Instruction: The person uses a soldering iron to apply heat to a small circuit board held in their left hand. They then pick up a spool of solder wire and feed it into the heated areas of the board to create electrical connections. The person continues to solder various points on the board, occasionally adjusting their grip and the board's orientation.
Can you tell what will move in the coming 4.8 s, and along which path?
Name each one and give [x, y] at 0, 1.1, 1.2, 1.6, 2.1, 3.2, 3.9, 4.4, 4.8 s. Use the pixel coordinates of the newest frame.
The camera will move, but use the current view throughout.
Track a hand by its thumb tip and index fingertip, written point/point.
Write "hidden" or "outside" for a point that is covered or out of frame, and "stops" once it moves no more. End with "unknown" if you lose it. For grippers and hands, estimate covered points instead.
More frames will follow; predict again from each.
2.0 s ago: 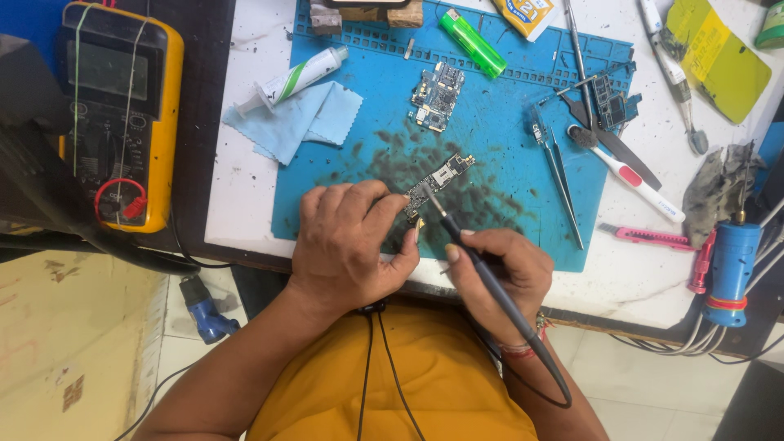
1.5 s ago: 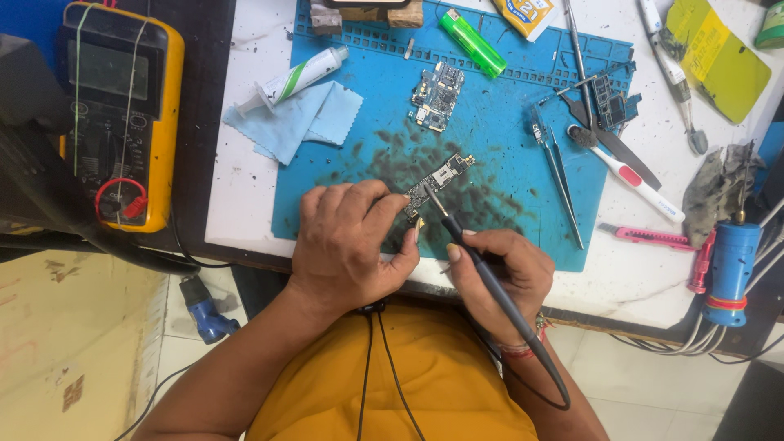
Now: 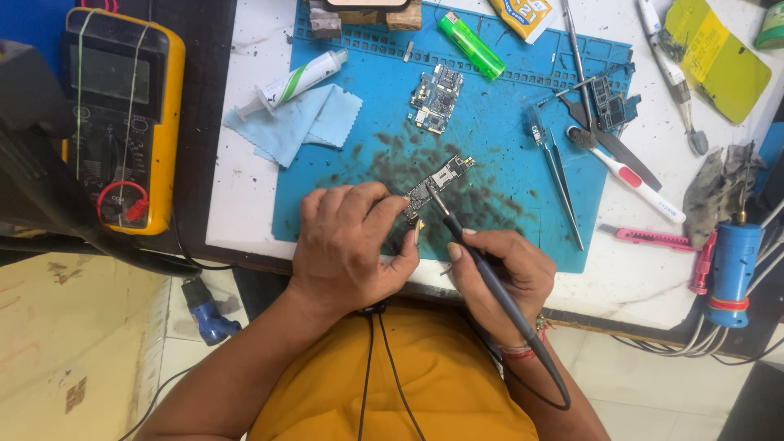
narrow L-shaped circuit board: [434, 184] [434, 201] [434, 198] stops
left hand: [410, 235]/[401, 198] [399, 219]/[403, 184] [396, 215]/[409, 178] [396, 217]/[407, 182] stops

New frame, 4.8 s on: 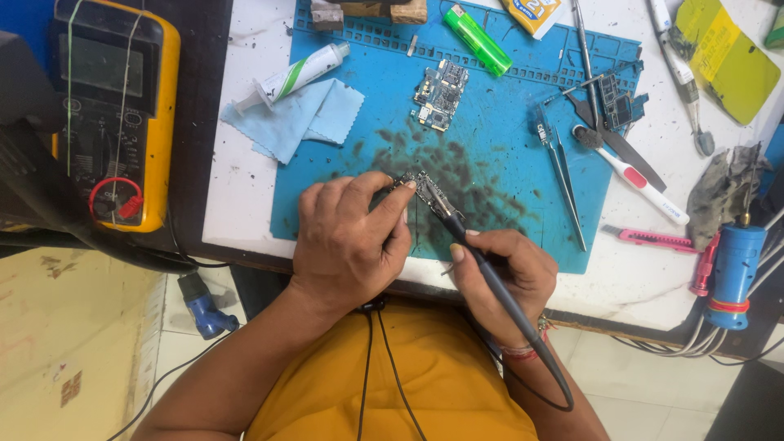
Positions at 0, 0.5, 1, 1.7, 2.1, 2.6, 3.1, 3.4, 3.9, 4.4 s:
dark grey soldering iron: [489, 274] [490, 273] [493, 275] [496, 278] [497, 279] [489, 279] [488, 279] [490, 280] [506, 277] [519, 280]
left hand: [399, 219]/[410, 185] [399, 219]/[410, 186] [399, 217]/[410, 186] [399, 219]/[410, 186] [399, 219]/[410, 186] [398, 220]/[409, 187] [399, 220]/[410, 186] [399, 220]/[410, 187] [396, 223]/[402, 202] [434, 245]/[405, 201]
right hand: [459, 246]/[471, 236] [460, 245]/[472, 235] [462, 245]/[473, 236] [466, 246]/[478, 239] [468, 247]/[480, 242] [459, 250]/[470, 242] [457, 250]/[468, 242] [458, 251]/[469, 243] [481, 238]/[491, 216] [504, 255]/[523, 221]

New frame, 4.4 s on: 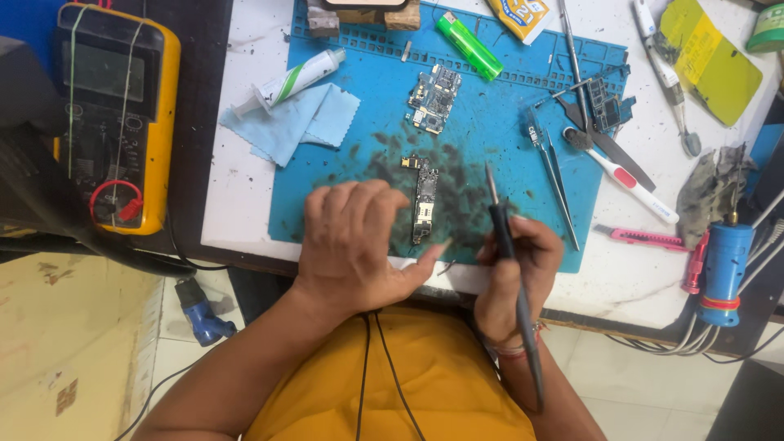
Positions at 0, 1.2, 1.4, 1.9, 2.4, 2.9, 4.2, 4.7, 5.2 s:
dark grey soldering iron: [513, 277] [488, 283] stops
left hand: [430, 244]/[401, 201] [413, 226]/[410, 192] stops
right hand: [498, 253]/[517, 220] [460, 257]/[475, 246] stops

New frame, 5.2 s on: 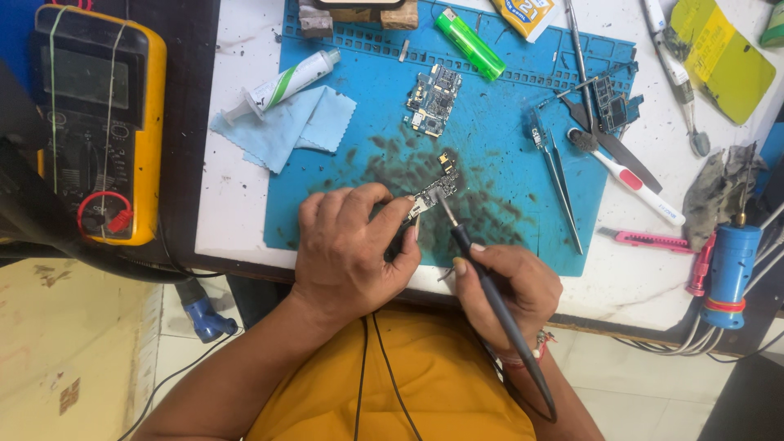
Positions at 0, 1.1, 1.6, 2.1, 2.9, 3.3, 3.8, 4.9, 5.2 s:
left hand: [410, 233]/[407, 199] [409, 232]/[406, 200] [395, 130]/[361, 62] [347, 50]/outside [354, 22]/outside [407, 221]/[394, 189] unknown

